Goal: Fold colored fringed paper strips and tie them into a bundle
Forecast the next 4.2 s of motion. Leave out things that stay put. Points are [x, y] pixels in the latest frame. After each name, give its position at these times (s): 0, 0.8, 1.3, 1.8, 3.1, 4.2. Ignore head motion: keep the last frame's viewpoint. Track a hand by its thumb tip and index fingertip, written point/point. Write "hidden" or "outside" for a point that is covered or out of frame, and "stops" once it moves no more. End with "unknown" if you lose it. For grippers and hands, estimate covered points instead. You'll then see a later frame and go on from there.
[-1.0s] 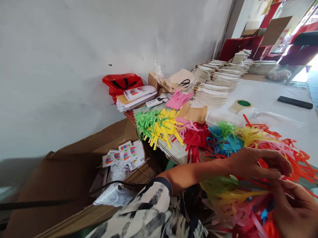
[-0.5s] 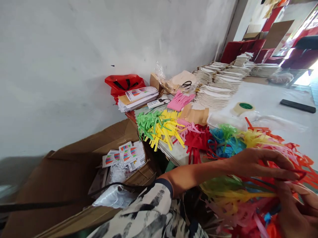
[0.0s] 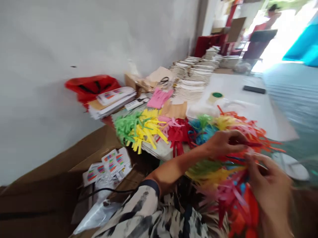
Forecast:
pink and yellow paper tassels: [230, 124] [230, 124] [230, 124] [230, 124] [233, 129] [230, 154]
left hand: [252, 152]/[247, 146] [251, 155]/[247, 151] [257, 151]/[247, 152] [253, 157]/[248, 157] [230, 136]/[229, 138] [258, 147]/[253, 151]
right hand: [244, 157]/[245, 158] [247, 153]/[244, 160] [247, 155]/[243, 157] [254, 159]/[253, 160] [257, 161]/[253, 164] [242, 156]/[240, 157]

